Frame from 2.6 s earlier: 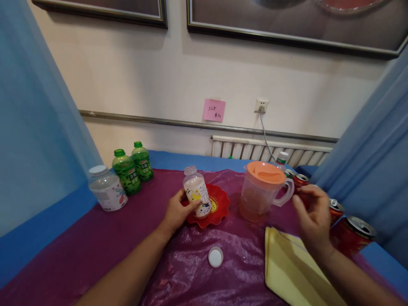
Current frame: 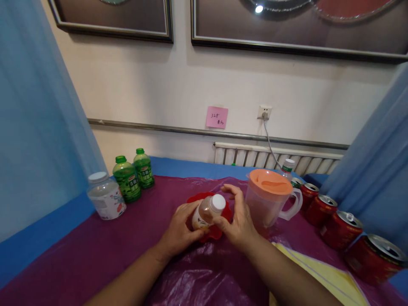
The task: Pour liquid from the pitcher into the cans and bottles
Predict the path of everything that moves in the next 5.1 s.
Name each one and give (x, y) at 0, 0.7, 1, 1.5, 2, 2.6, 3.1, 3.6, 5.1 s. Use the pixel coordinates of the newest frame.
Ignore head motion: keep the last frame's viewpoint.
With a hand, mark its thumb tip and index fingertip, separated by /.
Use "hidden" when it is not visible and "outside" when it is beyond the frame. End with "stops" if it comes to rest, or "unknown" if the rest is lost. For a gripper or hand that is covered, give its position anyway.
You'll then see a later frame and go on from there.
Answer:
clear bottle with yellow-and-white label: (205, 213) (202, 211) (203, 212) (208, 207) (305, 233) (294, 203) (290, 193) (293, 191) (293, 191)
white bottle cap: (219, 202) (219, 202) (219, 203) (218, 187) (326, 187) (304, 176) (296, 172) stops
left hand: (209, 229)/(206, 203) (208, 224)/(204, 199) (209, 225)/(206, 200) (202, 220)/(199, 195) (198, 207)/(197, 197) (200, 208)/(197, 199) (198, 208)/(196, 200) (184, 199)/(184, 193) unknown
right hand: (213, 216)/(223, 188) (219, 210)/(218, 199) (212, 211)/(219, 200) (206, 212)/(214, 192) (300, 210)/(297, 197) unknown

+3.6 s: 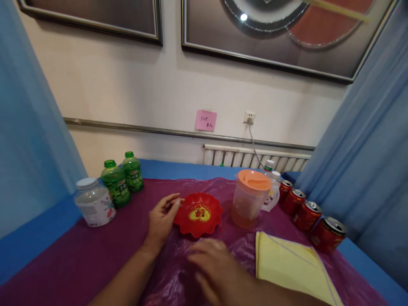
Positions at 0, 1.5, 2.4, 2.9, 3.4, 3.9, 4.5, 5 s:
clear bottle with pink-and-white label: (96, 204) hidden (196, 203) (197, 205) (195, 203) (191, 201) (191, 202) (193, 204)
white bottle cap: (86, 183) hidden (217, 212) (218, 213) (222, 220) (227, 262) stops
clear pitcher with orange lid: (250, 199) (250, 199) (250, 199) (250, 199) (250, 199) (250, 199) (248, 198) (249, 178)
right hand: (197, 279)/(188, 265) (180, 304)/(170, 286) (216, 216)/(217, 209) (215, 221)/(221, 200) (224, 225)/(219, 212) (242, 253)/(239, 241) (269, 182)/(271, 195) (256, 147)/(266, 160)

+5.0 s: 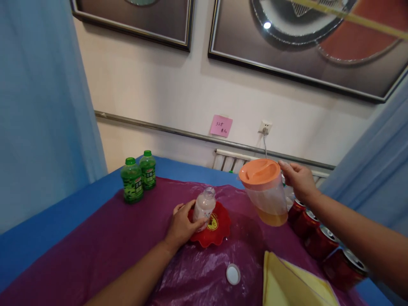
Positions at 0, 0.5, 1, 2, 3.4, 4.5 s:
clear pitcher with orange lid: (266, 192) (255, 186) (249, 185) stops
left hand: (203, 218)/(197, 202) (205, 223)/(201, 204) (207, 224)/(202, 205) stops
right hand: (279, 162)/(288, 177) (255, 158)/(270, 167) (243, 159)/(262, 165) (242, 159)/(263, 163) stops

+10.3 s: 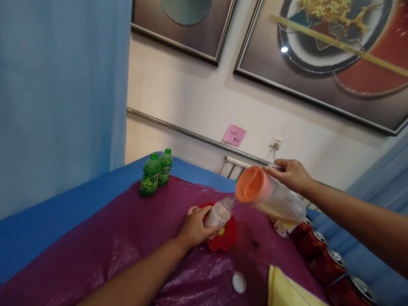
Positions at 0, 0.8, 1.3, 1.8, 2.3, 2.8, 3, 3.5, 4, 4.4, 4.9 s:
white bottle cap: (239, 283) (239, 283) (239, 283) (239, 283) (239, 283) (239, 283) (239, 283) (239, 283) (239, 283) (237, 278) (232, 273)
clear pitcher with orange lid: (268, 194) (268, 193) (268, 193) (268, 194) (267, 194) (265, 197) (264, 198) (264, 211) (272, 215) (278, 217) (278, 217)
left hand: (219, 230)/(216, 209) (219, 231)/(217, 210) (219, 231)/(217, 211) (219, 230)/(217, 211) (219, 231)/(217, 211) (219, 232)/(217, 211) (219, 232)/(217, 210) (216, 224)/(212, 206) (217, 218)/(211, 202) stops
right hand: (263, 168)/(282, 174) (262, 168)/(280, 175) (262, 168)/(281, 175) (261, 169)/(280, 175) (260, 169)/(279, 176) (258, 172)/(277, 178) (259, 174)/(278, 180) (285, 192)/(288, 206) unknown

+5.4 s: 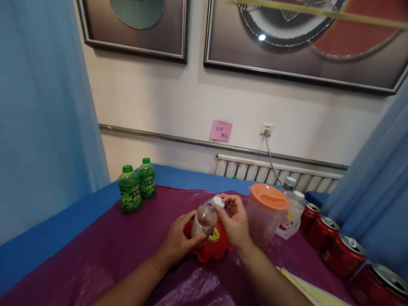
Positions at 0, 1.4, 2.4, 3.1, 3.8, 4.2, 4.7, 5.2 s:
white bottle cap: (219, 202) (215, 208) (216, 211) (217, 210) (216, 210) (217, 211) (220, 213) (214, 207)
left hand: (204, 234)/(200, 212) (205, 241)/(202, 214) (205, 242)/(202, 214) (204, 242)/(202, 214) (206, 242)/(203, 215) (206, 242)/(202, 214) (206, 244)/(204, 217) (205, 238)/(203, 213)
right hand: (216, 204)/(223, 202) (217, 216)/(210, 202) (219, 219)/(209, 206) (216, 219)/(211, 204) (214, 219)/(216, 201) (213, 219)/(220, 196) (211, 219)/(220, 203) (210, 218)/(214, 197)

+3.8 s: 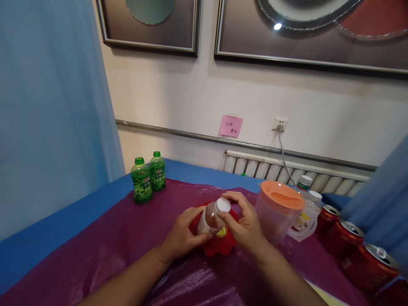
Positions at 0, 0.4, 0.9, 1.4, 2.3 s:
clear bottle with pink-and-white label: (211, 219) (211, 220) (213, 222) (212, 216) (344, 245)
white bottle cap: (223, 205) (224, 206) (227, 209) (222, 202) (371, 224)
left hand: (212, 236)/(210, 209) (212, 236)/(210, 208) (213, 238)/(211, 211) (212, 232)/(210, 207) (208, 216)/(208, 204)
right hand: (221, 214)/(224, 195) (220, 214)/(227, 190) (218, 214)/(228, 198) (217, 212)/(222, 191) (342, 220)/(368, 218)

